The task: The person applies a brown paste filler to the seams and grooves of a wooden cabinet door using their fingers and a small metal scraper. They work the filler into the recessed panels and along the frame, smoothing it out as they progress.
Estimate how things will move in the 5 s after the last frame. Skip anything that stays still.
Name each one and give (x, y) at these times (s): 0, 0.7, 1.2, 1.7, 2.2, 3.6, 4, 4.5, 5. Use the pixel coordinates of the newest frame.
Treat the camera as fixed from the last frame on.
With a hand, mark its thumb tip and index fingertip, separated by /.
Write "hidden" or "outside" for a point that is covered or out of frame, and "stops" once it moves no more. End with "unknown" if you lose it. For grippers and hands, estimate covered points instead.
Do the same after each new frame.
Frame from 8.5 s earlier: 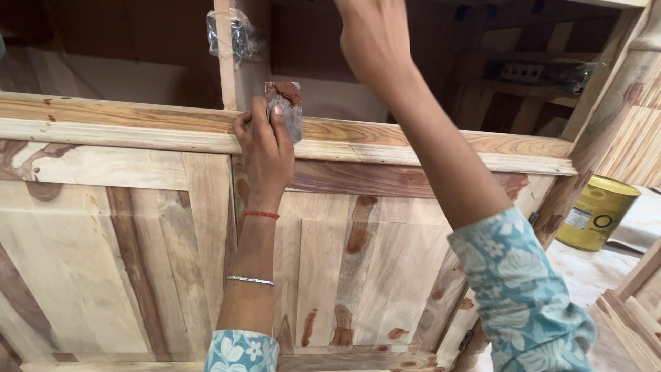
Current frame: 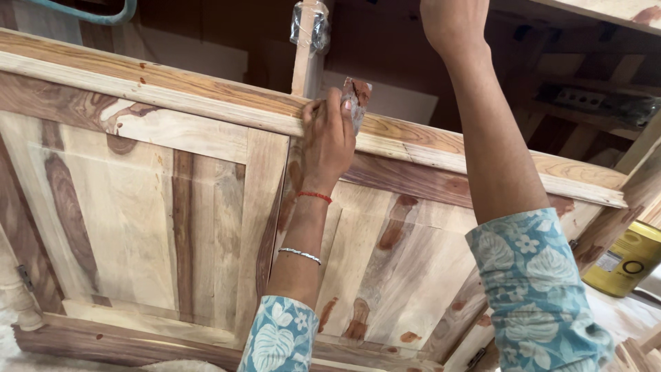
small metal scraper with brown filler: (355, 103) (358, 104) (361, 102) (352, 108) (344, 136) (503, 167) (497, 167) stops
left hand: (345, 104)/(345, 103) (347, 105)/(347, 104) (350, 106)/(345, 93) (343, 106)/(339, 101) (344, 131)/(334, 118) (498, 165)/(488, 170) (494, 166)/(487, 166) (491, 166)/(482, 171) (489, 166)/(479, 172)

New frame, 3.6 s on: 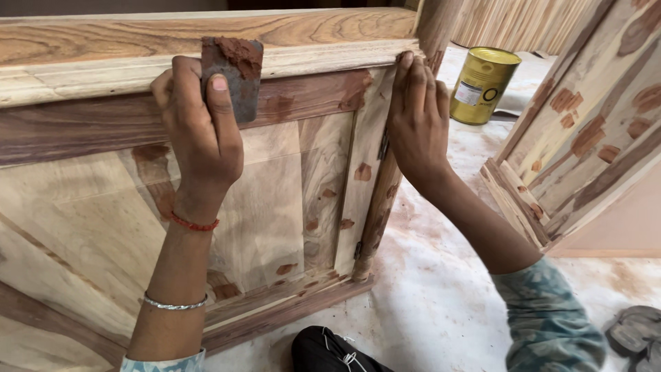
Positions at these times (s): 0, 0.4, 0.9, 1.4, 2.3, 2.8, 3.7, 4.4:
small metal scraper with brown filler: (233, 79) (230, 81) (230, 82) (225, 81) (174, 82) (180, 90) (179, 85) (174, 82)
left hand: (216, 79)/(222, 90) (215, 82)/(220, 82) (214, 83)/(220, 92) (211, 83)/(217, 95) (156, 86)/(167, 88) (161, 85)/(164, 66) (160, 88)/(165, 76) (148, 76)/(161, 88)
right hand: (408, 101)/(410, 56) (433, 102)/(416, 64) (408, 100)/(399, 59) (407, 111)/(387, 84) (316, 119)/(279, 77) (315, 119)/(293, 82) (316, 114)/(276, 76) (312, 119)/(265, 88)

